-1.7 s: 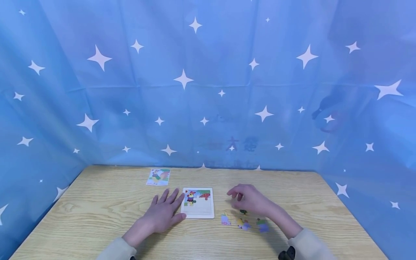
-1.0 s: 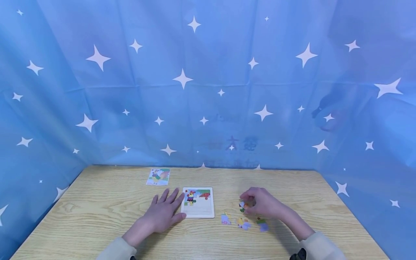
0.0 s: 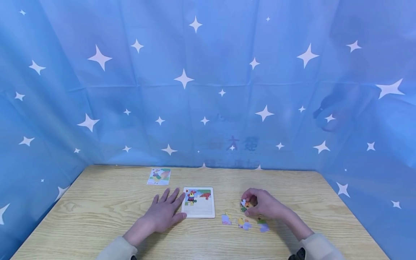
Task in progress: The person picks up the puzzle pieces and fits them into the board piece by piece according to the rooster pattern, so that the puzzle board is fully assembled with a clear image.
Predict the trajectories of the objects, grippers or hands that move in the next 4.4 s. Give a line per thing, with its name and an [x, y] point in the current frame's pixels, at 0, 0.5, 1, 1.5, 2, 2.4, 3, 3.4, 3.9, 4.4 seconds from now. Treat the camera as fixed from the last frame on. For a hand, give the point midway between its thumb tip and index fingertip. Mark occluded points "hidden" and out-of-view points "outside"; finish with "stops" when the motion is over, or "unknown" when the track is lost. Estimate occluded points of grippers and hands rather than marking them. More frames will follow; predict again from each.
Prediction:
green rooster wing puzzle piece: [245, 205] [244, 203] [230, 197] [215, 197] [205, 199] [204, 199] [205, 199] [203, 200] [199, 199] [198, 200]
right hand: [248, 208] [248, 200] [234, 194] [220, 194] [211, 196] [208, 197] [209, 196] [208, 196] [204, 196] [204, 197]

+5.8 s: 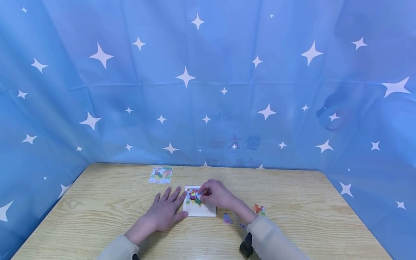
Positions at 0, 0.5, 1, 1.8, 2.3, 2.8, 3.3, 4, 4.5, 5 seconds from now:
orange rooster tail puzzle piece: [259, 209] [259, 209] [259, 209] [259, 209] [259, 209] [259, 209] [259, 209] [259, 209] [258, 207] [253, 203]
right hand: [204, 198] [205, 197] [205, 197] [204, 200] [204, 200] [207, 199] [239, 195] [261, 209] [261, 209] [256, 205]

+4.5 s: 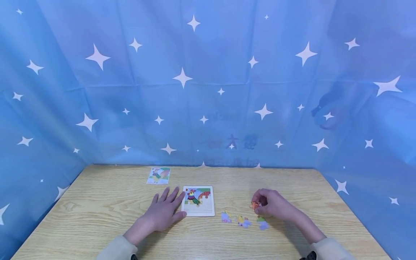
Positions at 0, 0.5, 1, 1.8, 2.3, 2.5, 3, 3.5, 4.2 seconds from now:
orange rooster tail puzzle piece: [256, 206] [250, 201] [239, 199] [221, 196] [217, 198] [217, 198] [219, 196] [217, 197] [205, 198]
right hand: [259, 208] [254, 203] [242, 200] [225, 196] [220, 197] [221, 196] [222, 196] [220, 195] [211, 197]

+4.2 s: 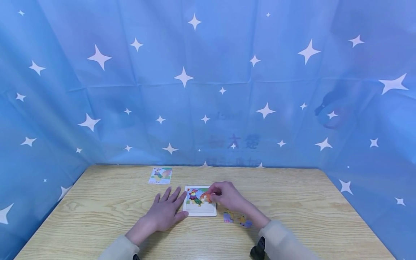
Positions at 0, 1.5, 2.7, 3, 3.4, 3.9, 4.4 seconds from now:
lavender corner puzzle piece with yellow tab: [228, 217] [228, 217] [228, 217] [227, 217] [224, 214] [205, 207] [194, 206]
right hand: [213, 197] [209, 199] [232, 216] [232, 217] [230, 210] [210, 201] [199, 202]

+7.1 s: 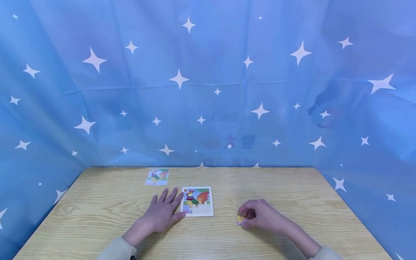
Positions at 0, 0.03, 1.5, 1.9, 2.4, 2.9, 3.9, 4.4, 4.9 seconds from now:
yellow and lavender rooster feet puzzle piece: [242, 220] [242, 220] [221, 210] [202, 207] [196, 208] stops
right hand: [244, 221] [244, 221] [225, 208] [206, 204] [200, 206] [200, 208] [198, 209] [200, 210] [241, 205]

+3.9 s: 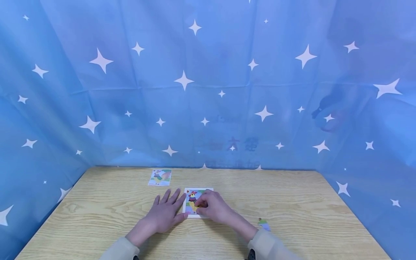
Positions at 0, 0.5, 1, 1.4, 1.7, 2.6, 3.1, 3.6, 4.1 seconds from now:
green and lavender corner puzzle piece: [264, 225] [264, 225] [264, 225] [264, 225] [264, 225] [262, 224] [240, 214] [217, 207] [209, 209]
right hand: [201, 210] [202, 211] [243, 207] [266, 218] [266, 221] [266, 221] [244, 212] [222, 205] [211, 206]

